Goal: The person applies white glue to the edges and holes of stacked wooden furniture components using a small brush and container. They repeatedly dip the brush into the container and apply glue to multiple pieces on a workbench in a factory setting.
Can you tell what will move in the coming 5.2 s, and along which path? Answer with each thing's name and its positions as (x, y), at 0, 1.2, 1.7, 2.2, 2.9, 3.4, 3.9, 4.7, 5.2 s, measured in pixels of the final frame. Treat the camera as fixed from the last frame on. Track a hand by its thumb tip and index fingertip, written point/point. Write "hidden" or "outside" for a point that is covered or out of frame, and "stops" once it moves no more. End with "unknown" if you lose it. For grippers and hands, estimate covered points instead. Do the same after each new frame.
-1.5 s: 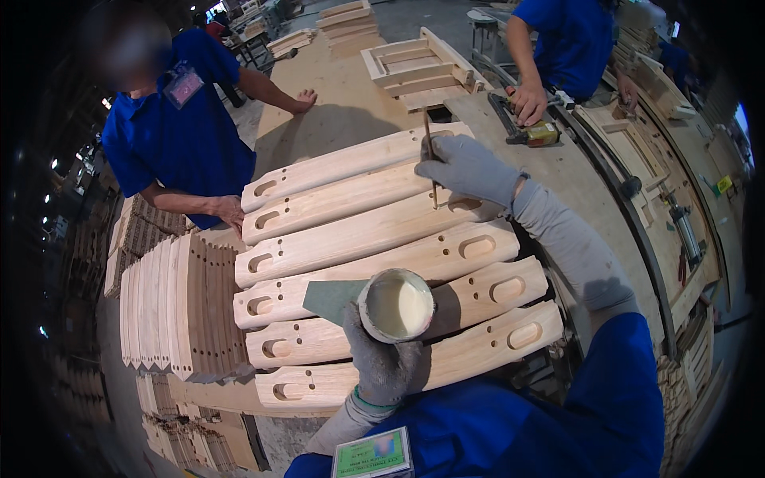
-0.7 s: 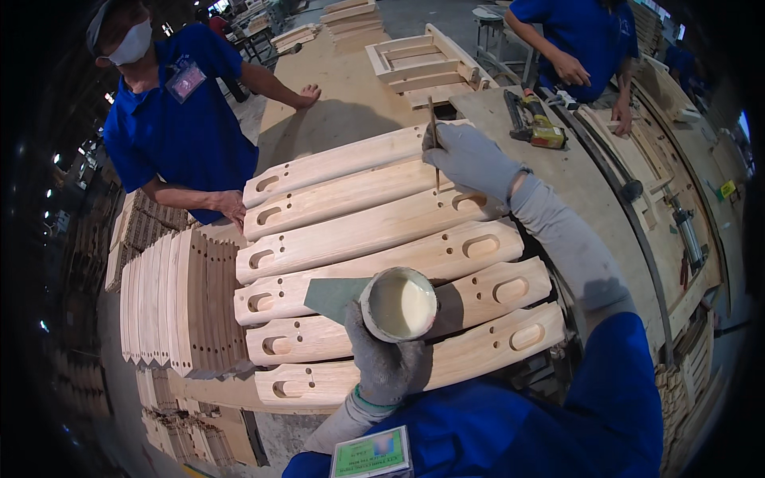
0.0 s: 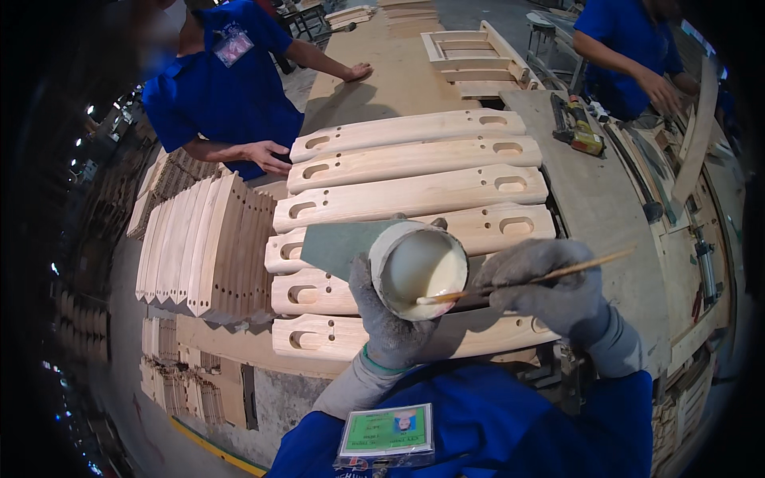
white glue cup: (418, 270) (424, 266) (425, 267) (427, 266) (401, 263) (408, 272) (427, 273) (434, 275) (450, 278)
thin wooden glue brush: (526, 278) (503, 177) (498, 166) (502, 177) (525, 346) (525, 333) (558, 224) (525, 217) hidden
flat green scraper sheet: (337, 246) (362, 253) (363, 252) (363, 253) (323, 269) (320, 271) (363, 262) (370, 263) (389, 258)
left hand: (449, 296)/(373, 252) (431, 282)/(411, 250) (429, 281)/(416, 252) (440, 292)/(408, 252) (374, 276)/(371, 246) (411, 289)/(360, 247) (425, 282)/(410, 254) (414, 282)/(421, 254) (455, 291)/(433, 251)
right hand: (502, 304)/(508, 283) (487, 190)/(503, 190) (482, 180)/(490, 173) (488, 189)/(499, 189) (500, 349)/(506, 343) (501, 347)/(519, 331) (533, 233)/(542, 239) (511, 230)/(525, 229) (548, 238)/(549, 234)

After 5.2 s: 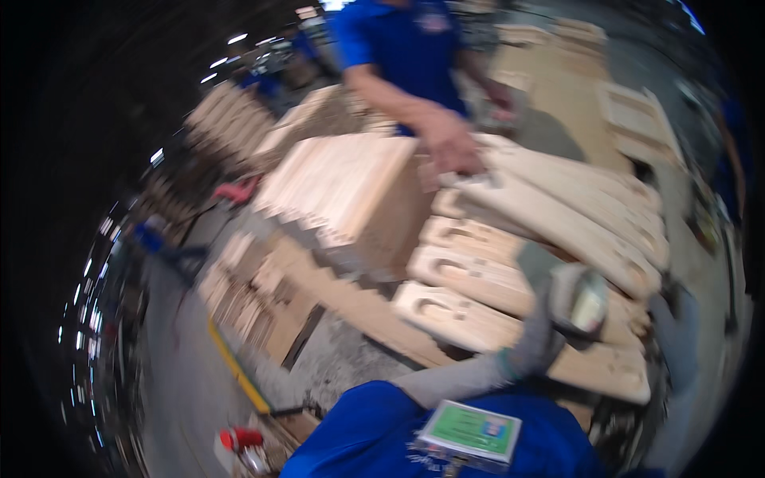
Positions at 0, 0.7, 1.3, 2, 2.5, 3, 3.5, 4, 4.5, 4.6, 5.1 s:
white glue cup: (577, 300) (577, 290) (556, 291) (557, 296) (563, 302) (563, 305) (562, 306) (560, 304) (565, 306) (564, 306) (575, 331)
thin wooden glue brush: hidden hidden (624, 367) (616, 377) (656, 340) (641, 344) (651, 334) (661, 329) (665, 334) (684, 337) (647, 374)
flat green scraper sheet: (537, 264) (538, 258) (488, 267) (495, 267) (522, 268) (522, 267) (522, 268) (518, 268) (523, 269) (522, 270) (537, 273)
left hand: (577, 313)/(574, 271) (571, 317)/(564, 268) (561, 317)/(517, 270) (554, 306)/(521, 262) (565, 318)/(558, 283) (566, 330)/(556, 285) (570, 332)/(554, 285) (562, 317)/(551, 280) (569, 332)/(555, 288) (570, 330)/(557, 285) (558, 325)/(573, 294)
right hand: (657, 296)/(658, 295) (658, 277)/(661, 276) (597, 364)/(605, 359) (604, 397)/(626, 376) (635, 344)/(638, 347) (625, 348)/(632, 348) (632, 338)/(634, 341) (638, 334)/(638, 340) (649, 338)/(651, 333) (663, 340)/(666, 333) (631, 377)/(645, 375)

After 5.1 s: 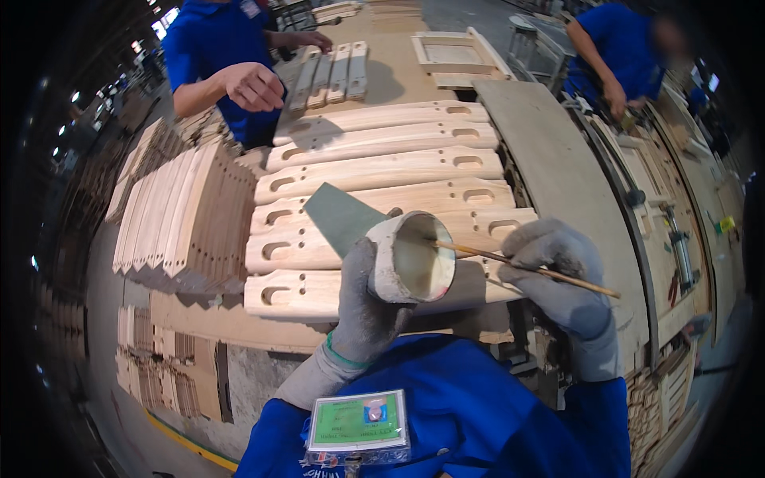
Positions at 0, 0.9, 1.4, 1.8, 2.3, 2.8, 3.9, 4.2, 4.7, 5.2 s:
white glue cup: (412, 257) (345, 358) (226, 408) (181, 431) (150, 434) (151, 394) (189, 315) stops
thin wooden glue brush: (526, 268) (491, 364) (349, 449) (239, 438) (190, 446) (171, 363) (234, 349) (241, 337) (235, 319) (233, 318)
flat green scraper sheet: (341, 216) (261, 309) (188, 393) (158, 410) (144, 435) (139, 397) (178, 297) stops
left hand: (382, 258)/(397, 223) (287, 302)/(340, 256) (256, 381)/(267, 324) (195, 394)/(207, 370) (171, 421)/(173, 399) (162, 397)/(167, 382) (198, 304)/(209, 312) (199, 300)/(212, 309) (183, 318)/(193, 324) (192, 340)/(204, 346)
right hand: (509, 278)/(523, 269) (470, 350)/(491, 333) (377, 428)/(394, 413) (268, 424)/(261, 424) (215, 445)/(207, 443) (187, 361)/(187, 355) (248, 366)/(251, 359) (255, 340)/(256, 336) (243, 318)/(245, 315) (235, 344)/(241, 338)

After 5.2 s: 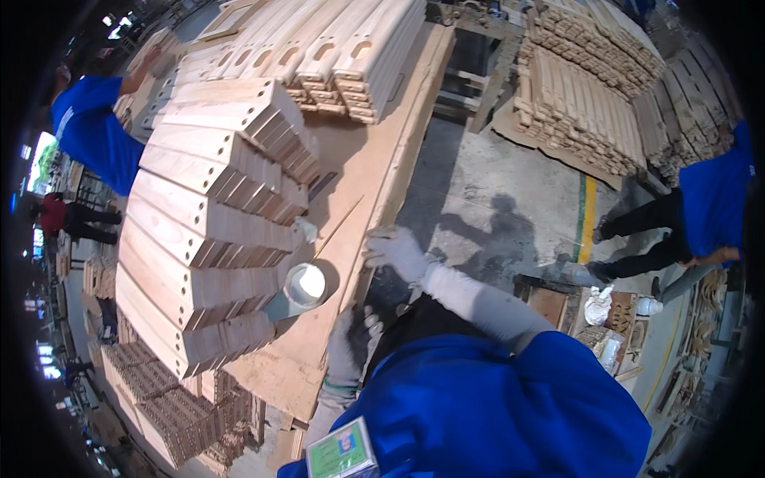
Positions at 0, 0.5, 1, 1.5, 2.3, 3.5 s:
thin wooden glue brush: (338, 226) (339, 225) (348, 196) (357, 177) (346, 180) (346, 180)
left hand: (347, 312)/(360, 302) (340, 333)/(355, 324) (354, 274)/(339, 270) (351, 217)/(335, 217) (380, 209)/(371, 201) (267, 405)/(277, 385)
right hand: (372, 236)/(367, 234) (353, 215)/(350, 214) (382, 182)/(377, 178) (391, 164)/(385, 158) (394, 216)/(384, 213) (338, 382)/(330, 375)

